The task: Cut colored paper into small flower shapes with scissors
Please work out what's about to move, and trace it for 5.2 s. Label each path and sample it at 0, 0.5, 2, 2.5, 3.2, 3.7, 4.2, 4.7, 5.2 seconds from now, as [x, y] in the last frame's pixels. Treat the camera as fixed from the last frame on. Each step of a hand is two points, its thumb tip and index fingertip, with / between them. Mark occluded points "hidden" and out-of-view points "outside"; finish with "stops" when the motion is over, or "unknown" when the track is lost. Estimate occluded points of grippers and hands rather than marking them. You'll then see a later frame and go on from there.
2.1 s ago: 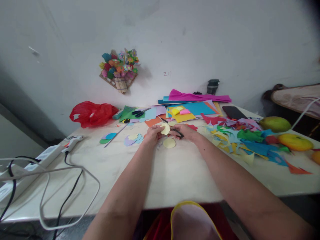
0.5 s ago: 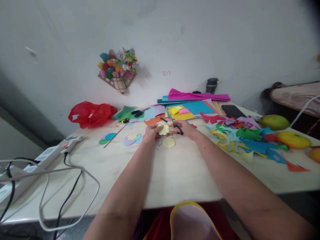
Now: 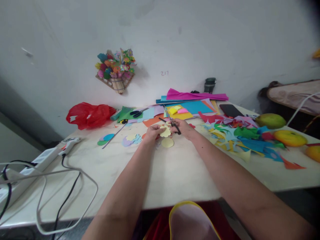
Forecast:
pale yellow paper flower: [166, 131] [163, 129] [160, 126] stops
left hand: [167, 128]/[163, 130] [165, 126]/[162, 127] [161, 122]/[158, 124] stops
right hand: [168, 130]/[169, 124] [166, 129]/[169, 124] [164, 132]/[167, 132] [164, 130]/[167, 131] [162, 131]/[167, 131] stops

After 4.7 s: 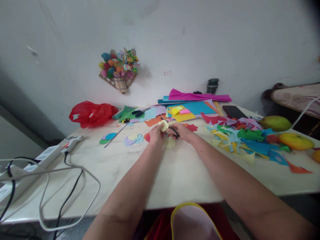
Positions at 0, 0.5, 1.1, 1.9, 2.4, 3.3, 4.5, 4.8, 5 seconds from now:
black-handled scissors: [170, 127] [170, 127] [170, 127] [170, 127] [176, 123] [177, 122] [172, 127] stops
left hand: [164, 123]/[161, 125] [163, 123]/[160, 125] [162, 123]/[160, 125] [161, 123]/[159, 123] [170, 126]/[166, 128] [171, 127]/[169, 129] [166, 125]/[164, 124] stops
right hand: [165, 132]/[169, 131] [164, 133]/[169, 131] [164, 133]/[169, 132] [165, 132]/[169, 132] [170, 127]/[172, 122] [172, 127]/[173, 122] [168, 130]/[172, 132] stops

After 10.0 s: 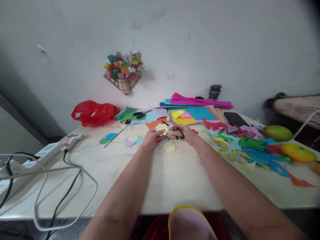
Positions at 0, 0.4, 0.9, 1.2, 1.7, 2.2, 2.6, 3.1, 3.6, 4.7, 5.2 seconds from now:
left hand: [165, 130]/[164, 128] [169, 132]/[167, 132] [160, 121]/[166, 128] [167, 131]/[167, 130] [166, 129]/[165, 128] [164, 129]/[164, 128] [163, 129]/[163, 128] [164, 130]/[163, 128] stops
right hand: [170, 134]/[171, 129] [169, 131]/[171, 126] [171, 129]/[174, 123] [170, 131]/[172, 125] [171, 136]/[172, 132] [171, 136]/[175, 137] stops

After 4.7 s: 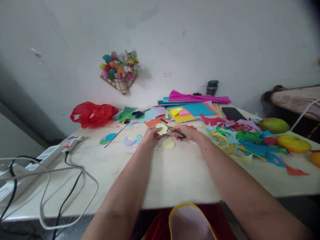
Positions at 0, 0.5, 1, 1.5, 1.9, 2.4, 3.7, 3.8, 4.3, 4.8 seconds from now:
pale yellow paper flower: [162, 129] [164, 130] [164, 130] [165, 131] [166, 131] [166, 131] [167, 131] [168, 131] [168, 133] [163, 129]
left hand: [163, 128]/[163, 127] [163, 129]/[161, 129] [164, 128]/[162, 129] [163, 128]/[161, 128] [164, 129]/[162, 129] [164, 129]/[162, 130] [166, 129]/[162, 129] [167, 130]/[163, 130] [169, 131]/[165, 132] [165, 126]/[161, 129]
right hand: [171, 134]/[173, 135] [170, 135]/[172, 135] [171, 135]/[173, 135] [170, 136]/[171, 136] [171, 135]/[172, 135] [171, 135]/[171, 135] [172, 132]/[174, 131] [172, 131]/[173, 128] [171, 132]/[171, 126] [169, 133]/[170, 130]

